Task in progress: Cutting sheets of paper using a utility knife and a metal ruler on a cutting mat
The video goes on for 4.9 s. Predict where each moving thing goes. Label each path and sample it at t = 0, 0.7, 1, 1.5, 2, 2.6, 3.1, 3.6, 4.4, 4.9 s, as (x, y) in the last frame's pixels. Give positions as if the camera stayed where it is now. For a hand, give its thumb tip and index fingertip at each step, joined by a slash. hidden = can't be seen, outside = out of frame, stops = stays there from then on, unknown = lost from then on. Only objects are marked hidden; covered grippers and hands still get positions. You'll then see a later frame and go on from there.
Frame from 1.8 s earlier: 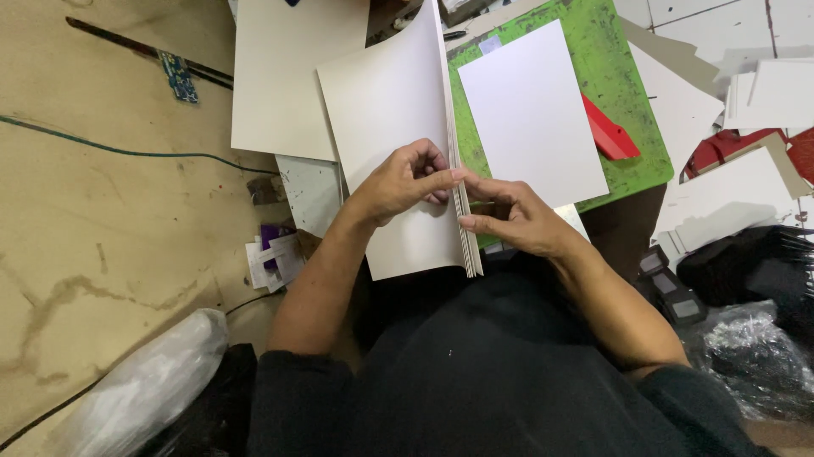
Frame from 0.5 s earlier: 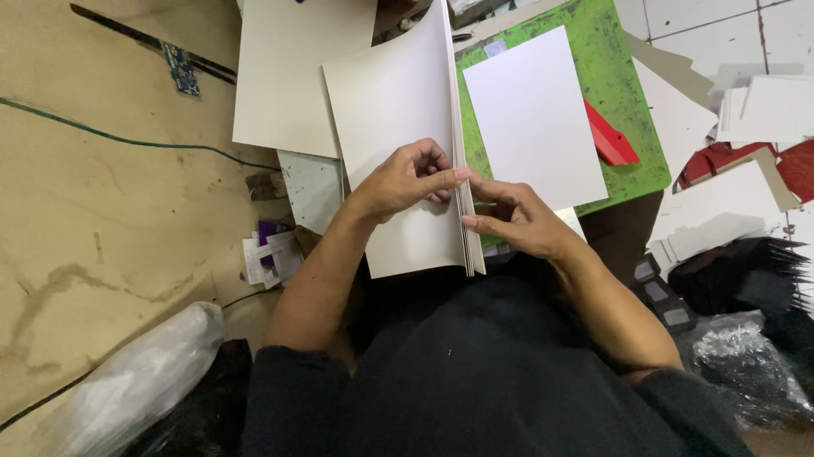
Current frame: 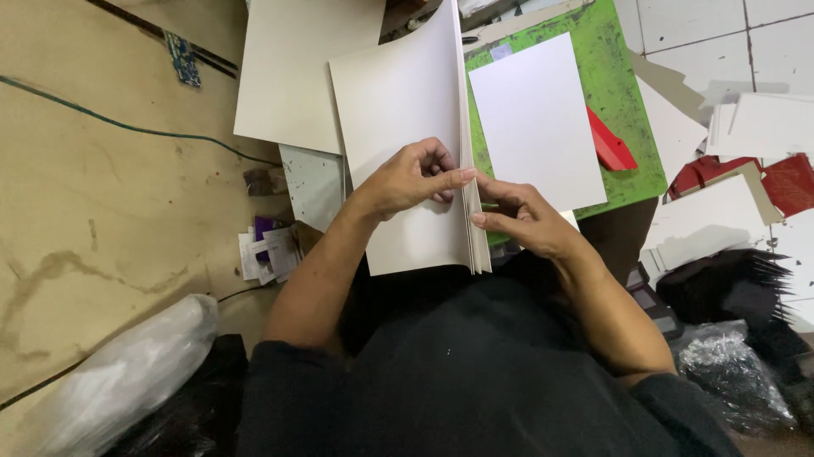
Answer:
stack of white paper sheets: (420, 140) (506, 145) (526, 154) stops
single cream paper sheet: (299, 53) (299, 53) (299, 53) (304, 46) (313, 42) (313, 42) (310, 45) (320, 47) stops
thin white paper strip: hidden hidden (346, 182) (346, 182) (332, 185) (330, 188) (325, 186) (397, 233) stops
left hand: (473, 178)/(456, 172) (377, 115)/(351, 104) (379, 144)/(323, 94) (359, 143)/(323, 103) (355, 144)/(341, 109) (353, 143)/(336, 108) (359, 151)/(320, 99) (292, 90)/(240, 88) (293, 88)/(239, 84) (292, 89)/(230, 80)
right hand: (474, 219)/(461, 169) (555, 202)/(560, 168) (572, 208)/(578, 175) stops

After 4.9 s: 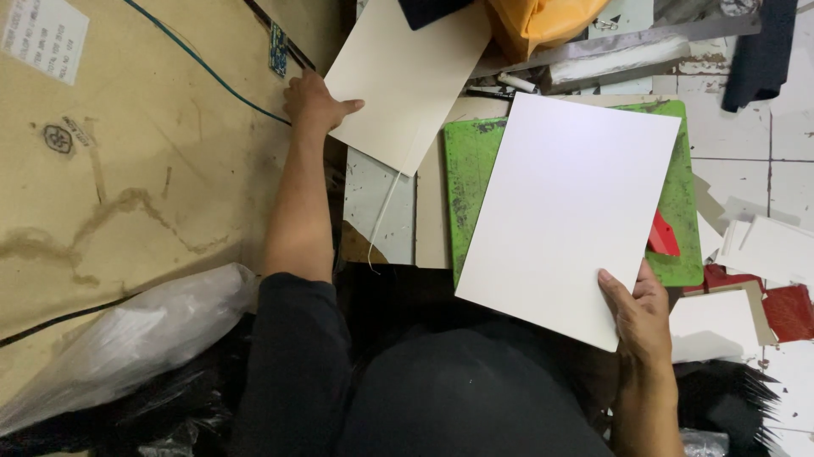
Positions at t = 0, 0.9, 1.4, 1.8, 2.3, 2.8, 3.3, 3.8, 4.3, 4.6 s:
stack of white paper sheets: (568, 216) (571, 218) (571, 221) (564, 226) (564, 221) (559, 215) (559, 223) (570, 224) (591, 230) (593, 233)
single cream paper sheet: (407, 74) (387, 95) (417, 159) (542, 229) (551, 226) (555, 219) (555, 225) (568, 225) (590, 231) (587, 230)
few off-white paper sheets: hidden (390, 98) (422, 155) (544, 226) (550, 223) (551, 216) (549, 223) (560, 220) (580, 228) (580, 229)
left hand: (365, 103)/(312, 81) (319, 138)/(316, 138) (344, 240)/(345, 236) (447, 245)/(437, 242) (488, 290)/(452, 226) (456, 309)/(465, 263) (457, 309)/(461, 266) (589, 350)/(548, 237) (597, 347)/(556, 247) (590, 340)/(556, 247)
right hand: (602, 272)/(612, 246) (604, 268)/(615, 255) (611, 268)/(614, 256) (618, 265)/(605, 251) (600, 268)/(607, 256) (600, 265)/(605, 254) (604, 270)/(603, 257) (594, 295)/(586, 278) (592, 301)/(592, 281) (592, 299)/(594, 276)

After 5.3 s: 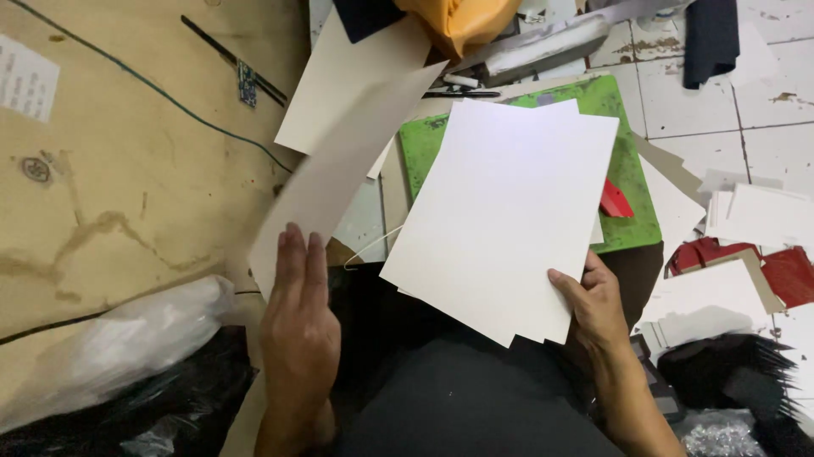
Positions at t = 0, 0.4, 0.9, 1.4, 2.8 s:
stack of white paper sheets: (519, 218) (529, 214) (656, 223) (553, 243) (554, 186)
single cream paper sheet: (337, 171) (341, 122) (348, 113) stops
few off-white paper sheets: (483, 213) (485, 215) (494, 226) (546, 184) (558, 162)
left hand: (308, 295)/(321, 237) (388, 183)/(394, 147) (479, 179)/(440, 139) (491, 172)/(473, 156) (460, 223)/(417, 179)
right hand: (551, 273)/(556, 246) (568, 267)/(585, 230) (676, 284)/(698, 252) (574, 265)/(591, 253) (586, 218)/(619, 189)

